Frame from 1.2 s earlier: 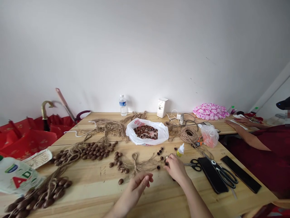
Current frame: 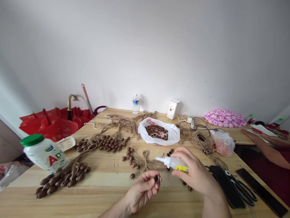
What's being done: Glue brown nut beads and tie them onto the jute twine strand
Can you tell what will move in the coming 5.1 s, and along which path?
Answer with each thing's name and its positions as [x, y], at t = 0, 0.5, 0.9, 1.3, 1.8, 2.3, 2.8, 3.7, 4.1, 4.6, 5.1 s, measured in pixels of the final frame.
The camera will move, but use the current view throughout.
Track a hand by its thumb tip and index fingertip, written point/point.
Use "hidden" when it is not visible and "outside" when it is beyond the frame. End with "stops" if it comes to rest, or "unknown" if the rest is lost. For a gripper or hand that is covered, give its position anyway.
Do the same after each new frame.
small glue bottle with yellow label: [175, 163] [174, 164] [166, 162] [168, 157] [168, 156] [168, 157] [168, 158] [167, 163] [167, 163] [168, 161] [168, 160]
right hand: [175, 169]/[171, 155] [172, 172]/[173, 159] [162, 169]/[163, 158] [167, 155]/[166, 150] [166, 154]/[166, 151] [166, 155]/[166, 152] [165, 157]/[165, 152] [164, 166]/[165, 158] [163, 167]/[164, 159] [164, 161]/[166, 156] [166, 159]/[166, 154]

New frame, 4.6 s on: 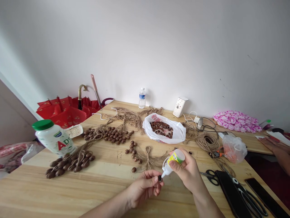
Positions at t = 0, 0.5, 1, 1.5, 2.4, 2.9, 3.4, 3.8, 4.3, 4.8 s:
right hand: [169, 161]/[171, 156] [171, 160]/[171, 154] [169, 158]/[170, 155] [171, 156]/[170, 153] [170, 157]/[171, 154] [169, 158]/[171, 156] [170, 159]/[170, 154] [171, 159]/[171, 154] [169, 163]/[170, 156] [170, 162]/[170, 155]

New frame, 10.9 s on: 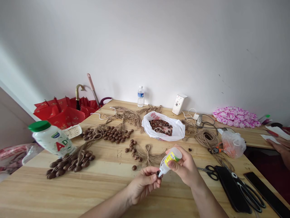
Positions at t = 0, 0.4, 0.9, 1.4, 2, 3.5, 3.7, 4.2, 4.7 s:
small glue bottle with yellow label: [170, 160] [170, 161] [170, 161] [170, 161] [170, 162] [173, 161] [184, 153] [211, 137] [187, 140]
dark brown nut shell bead: [159, 174] [159, 173] [159, 173] [159, 173] [159, 173] [157, 174] [157, 175] [143, 157] [133, 154]
left hand: [157, 177]/[159, 172] [156, 175]/[159, 172] [157, 175]/[159, 173] [157, 175]/[159, 173] [157, 174]/[159, 173] [155, 175]/[159, 172] [155, 176]/[158, 172] [142, 161]/[144, 155] [131, 156]/[134, 152]
right hand: [168, 162]/[167, 154] [168, 162]/[167, 154] [167, 163]/[166, 155] [167, 164]/[167, 156] [167, 165]/[167, 156] [171, 166]/[170, 155] [189, 155]/[183, 145] [215, 140]/[211, 137] [185, 143]/[187, 137]

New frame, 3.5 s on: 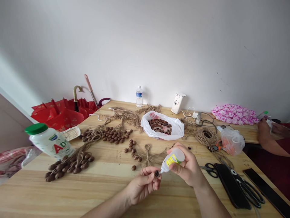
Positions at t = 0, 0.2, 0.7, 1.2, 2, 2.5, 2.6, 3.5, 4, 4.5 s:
small glue bottle with yellow label: [172, 160] [183, 152] [211, 135] [186, 138] [188, 143] stops
dark brown nut shell bead: [157, 173] [157, 175] [142, 157] [132, 154] [133, 157] [136, 158] [138, 160] [148, 174] [146, 172] [147, 171]
left hand: [155, 175]/[158, 172] [155, 176]/[157, 172] [141, 161]/[143, 155] [130, 156]/[133, 152] [131, 160]/[135, 154] [133, 160]/[137, 155] [135, 162]/[139, 157] [147, 173]/[150, 172] [146, 172]/[148, 169] [146, 173]/[148, 169]
right hand: [170, 165]/[169, 154] [187, 153]/[181, 144] [213, 138]/[210, 135] [184, 142]/[186, 136] [183, 144]/[187, 141] [170, 157]/[168, 156] [150, 178]/[153, 177] [149, 163]/[151, 165] stops

